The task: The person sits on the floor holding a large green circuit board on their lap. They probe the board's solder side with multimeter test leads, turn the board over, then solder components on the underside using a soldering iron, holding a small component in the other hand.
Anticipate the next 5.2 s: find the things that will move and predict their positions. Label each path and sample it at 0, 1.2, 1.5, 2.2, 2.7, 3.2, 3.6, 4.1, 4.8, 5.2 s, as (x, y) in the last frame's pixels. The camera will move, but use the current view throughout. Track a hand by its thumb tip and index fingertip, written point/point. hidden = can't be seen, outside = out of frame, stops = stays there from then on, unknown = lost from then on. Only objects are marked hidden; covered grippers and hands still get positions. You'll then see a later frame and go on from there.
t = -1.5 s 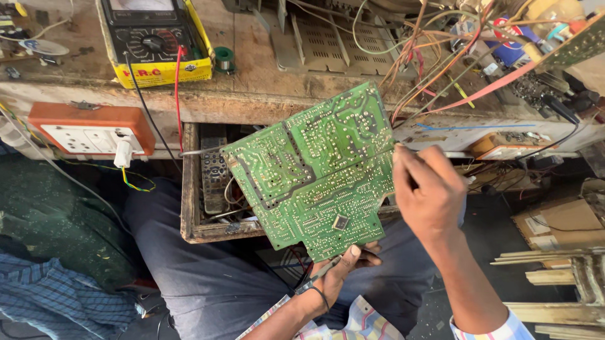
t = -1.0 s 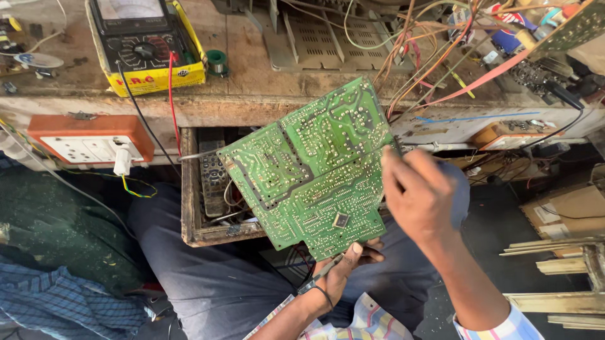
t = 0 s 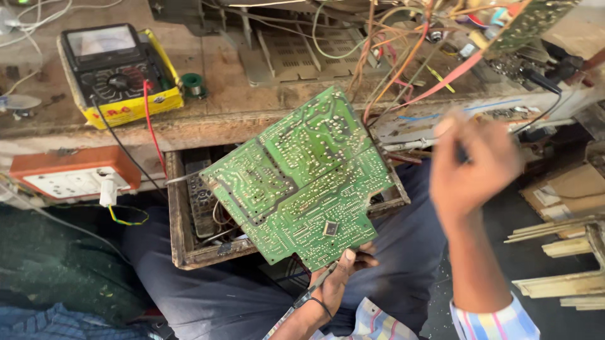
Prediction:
small yellow brush: (440, 78) (427, 144) (402, 115) (415, 175) (409, 184) (415, 177) (451, 159) (381, 195) stops
black multimeter test probe: (317, 283) (318, 281) (317, 282) (317, 282) (315, 281) (314, 283) (312, 285) (307, 287) (182, 325) (183, 249)
left hand: (349, 250)/(362, 243) (347, 251)/(364, 245) (347, 250)/(363, 242) (349, 248)/(365, 242) (348, 248)/(365, 242) (347, 249)/(365, 242) (346, 250)/(364, 244) (341, 255)/(355, 248) (222, 253)/(248, 238) (197, 187)/(198, 172)
right hand: (443, 126)/(445, 124) (470, 126)/(463, 133) (417, 97)/(412, 111) (443, 163)/(437, 171) (431, 178)/(423, 188) (431, 173)/(424, 189) (471, 163)/(462, 166) (383, 193)/(384, 189) (375, 262)/(374, 230) (361, 273)/(377, 225)

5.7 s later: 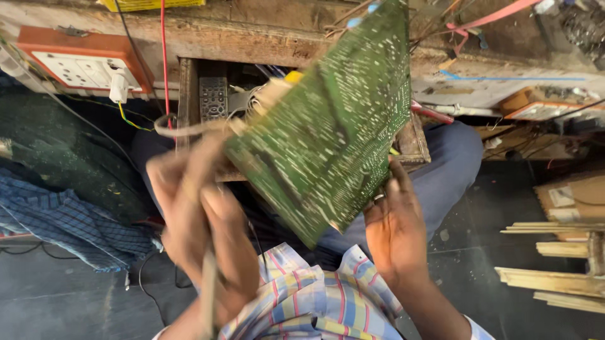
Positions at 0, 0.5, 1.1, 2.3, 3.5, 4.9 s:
large green circuit board: (336, 127) (427, 184) (417, 180) (327, 94) (333, 81) (324, 65)
black multimeter test probe: (210, 279) hidden hidden (167, 135) (180, 97) (185, 117)
left hand: (228, 200)/(232, 153) outside/(457, 276) (455, 336)/(451, 267) (211, 76)/(221, 59) (208, 38)/(213, 25) (218, 54)/(212, 16)
right hand: (393, 187)/(385, 160) (339, 153)/(327, 147) (365, 160)/(352, 150) (354, 207)/(387, 154) (353, 182)/(374, 143) (359, 155)/(358, 142)

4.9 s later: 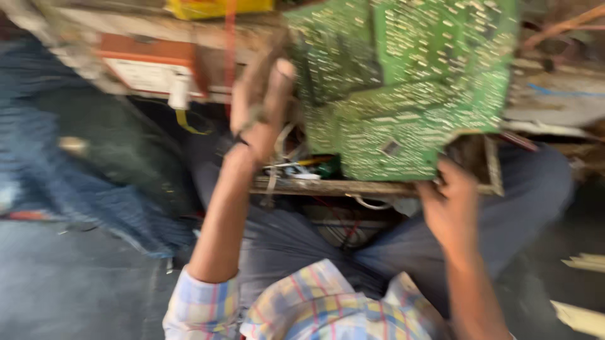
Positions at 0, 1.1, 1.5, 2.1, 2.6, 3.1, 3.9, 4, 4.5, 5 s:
small blue and white desoldering wick spool: hidden hidden hidden (479, 213) (455, 219) (465, 215) (485, 212) (497, 209) outside outside
right hand: (419, 178)/(420, 163) outside outside outside outside outside outside outside outside outside

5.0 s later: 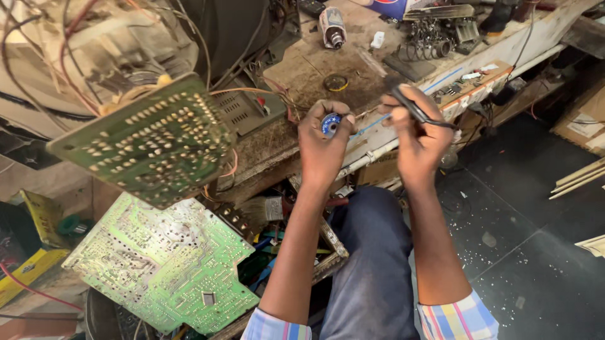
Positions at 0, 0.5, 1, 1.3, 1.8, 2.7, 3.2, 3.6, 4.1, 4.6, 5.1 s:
black-handled soldering iron: (395, 89) (379, 75) (387, 68) (374, 77) (371, 75) (365, 61) (428, 110) (435, 152) (421, 239) (344, 331) (304, 338)
small blue and white desoldering wick spool: (332, 125) (330, 114) (308, 83) (310, 84) (311, 84) (311, 84) (318, 75) (365, 278) outside outside (212, 321)
left hand: (350, 118)/(347, 114) (349, 107)/(342, 101) (317, 81)/(314, 76) (317, 83)/(316, 79) (318, 84)/(315, 78) (319, 82)/(316, 76) (325, 63)/(310, 56) (380, 259)/(367, 252) (242, 336)/(234, 334) (229, 328)/(216, 328) (222, 303)/(205, 311)
right hand: (397, 112)/(409, 88) (365, 100)/(386, 76) (391, 76)/(393, 66) (385, 72)/(382, 77) (381, 68)/(381, 77) (375, 51)/(376, 57) (450, 108)/(435, 108) (455, 152)/(443, 157) (467, 240)/(444, 248) outside/(380, 324) outside/(331, 325)

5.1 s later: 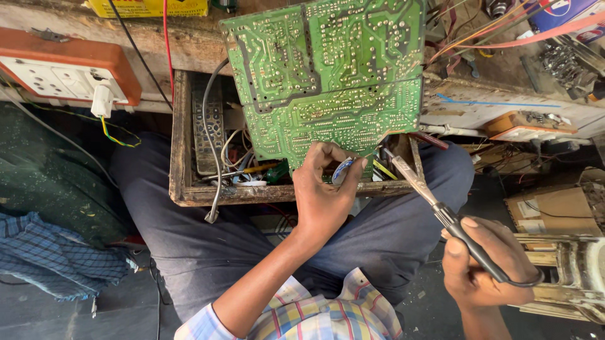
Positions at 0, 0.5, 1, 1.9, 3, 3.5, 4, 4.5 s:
black-handled soldering iron: (444, 215) (435, 206) (426, 206) (431, 200) (433, 203) (428, 201) stops
right hand: (457, 234)/(475, 216) (445, 224)/(459, 209) (435, 222)/(452, 208) (443, 218)/(456, 206) (445, 220)/(461, 205) (437, 215)/(455, 201) stops

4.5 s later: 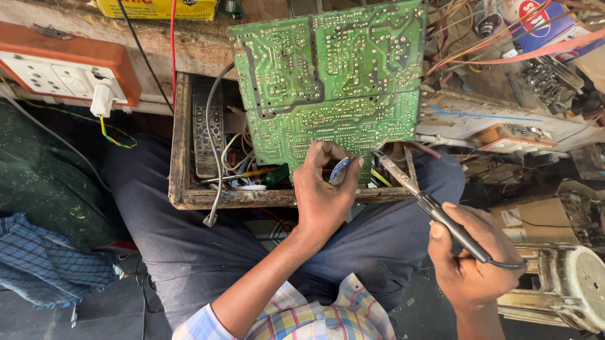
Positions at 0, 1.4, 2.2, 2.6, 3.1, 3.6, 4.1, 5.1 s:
black-handled soldering iron: (427, 203) (425, 204) (479, 147) (434, 108) (424, 99) (432, 81) (420, 86) (431, 87)
small blue and white desoldering wick spool: (339, 170) (338, 171) (357, 222) (356, 215) stops
left hand: (358, 161)/(342, 158) (358, 161)/(341, 158) (358, 196)/(366, 203) (346, 186)/(361, 201) (345, 186)/(364, 195) stops
right hand: (437, 220)/(453, 205) (436, 221)/(453, 207) (535, 147)/(519, 154) (478, 78)/(470, 92) (453, 58)/(455, 78) (444, 35)/(440, 56) (441, 33)/(447, 64) (463, 39)/(462, 63)

